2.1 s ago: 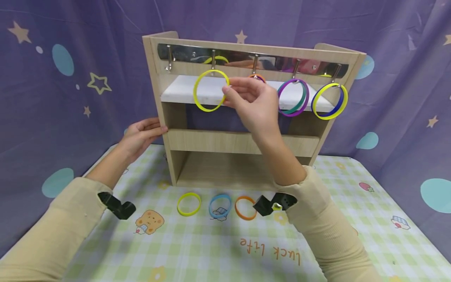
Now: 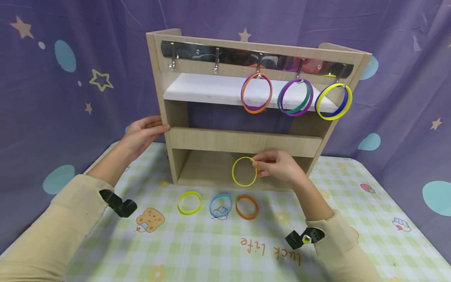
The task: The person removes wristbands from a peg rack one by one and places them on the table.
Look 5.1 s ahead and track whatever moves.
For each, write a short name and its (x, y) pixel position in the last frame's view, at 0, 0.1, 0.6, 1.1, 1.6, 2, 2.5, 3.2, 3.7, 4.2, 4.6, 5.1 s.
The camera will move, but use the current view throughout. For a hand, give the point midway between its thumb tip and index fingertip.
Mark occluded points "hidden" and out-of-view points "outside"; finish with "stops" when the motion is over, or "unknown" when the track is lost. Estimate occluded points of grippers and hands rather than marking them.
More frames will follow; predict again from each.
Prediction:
yellow wristband: (245, 172) (248, 174) (267, 184) (275, 197) (272, 209) stops
right hand: (248, 164) (251, 166) (270, 177) (276, 189) (275, 202) (275, 197) (276, 187) (269, 164) (260, 149) (252, 126) (251, 115) (254, 110)

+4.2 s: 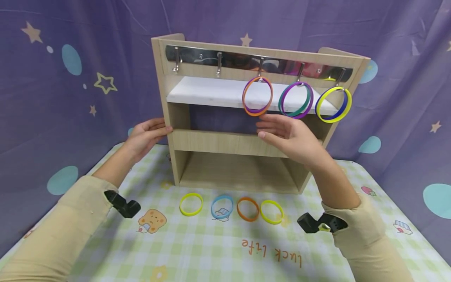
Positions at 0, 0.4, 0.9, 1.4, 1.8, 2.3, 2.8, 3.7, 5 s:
orange wristband: (257, 96) (257, 96) (256, 97) (257, 96) (254, 92) (252, 107) (259, 135) (287, 172) (299, 213)
right hand: (253, 128) (252, 117) (255, 112) (258, 109) (261, 102) (260, 111) (266, 131) (292, 165) (302, 205)

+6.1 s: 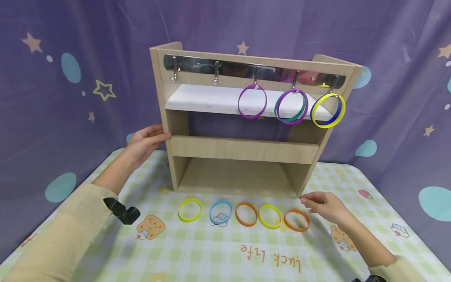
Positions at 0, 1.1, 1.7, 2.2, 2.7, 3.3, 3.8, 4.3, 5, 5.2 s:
purple wristband: (252, 102) (252, 102) (252, 102) (252, 102) (251, 102) (249, 102) (246, 103) (233, 140) (208, 198) (201, 212)
right hand: (296, 201) (271, 159) (259, 129) (259, 99) (254, 94) (253, 99) (253, 100) (239, 132) (210, 188) (204, 202)

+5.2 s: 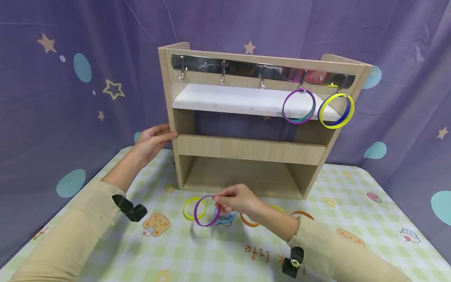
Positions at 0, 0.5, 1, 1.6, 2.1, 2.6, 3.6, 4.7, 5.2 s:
purple wristband: (206, 211) (194, 236) (189, 238) stops
purple wristband: (299, 107) (299, 107) (299, 107) (299, 107) (299, 107) (299, 107) (301, 102) (255, 159) (235, 193)
right hand: (209, 201) (196, 225) (192, 229) (206, 214) (237, 173) (290, 134) (309, 112) (266, 154) (241, 187)

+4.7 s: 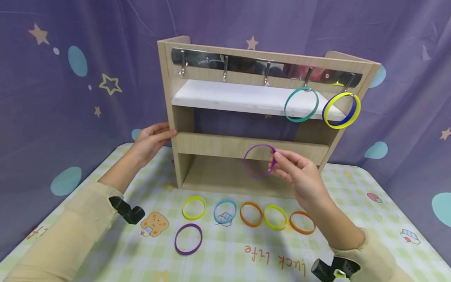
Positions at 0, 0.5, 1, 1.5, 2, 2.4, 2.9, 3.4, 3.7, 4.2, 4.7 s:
purple wristband: (260, 161) (237, 195) (230, 220) (225, 239) (223, 244) stops
right hand: (269, 154) (242, 187) (234, 211) (229, 232) (230, 235) (240, 220) (257, 194) (279, 161) (293, 137) (310, 116) (307, 108)

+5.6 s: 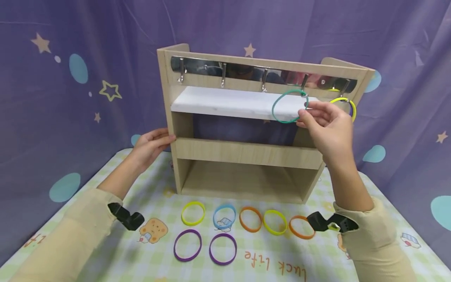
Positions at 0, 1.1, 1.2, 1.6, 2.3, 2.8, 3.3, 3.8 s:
teal wristband: (290, 107) (275, 157) (273, 162) (264, 189) (255, 243) (254, 252) stops
right hand: (296, 109) (282, 152) (280, 157) (268, 182) (255, 228) (256, 235) (268, 221) (293, 196)

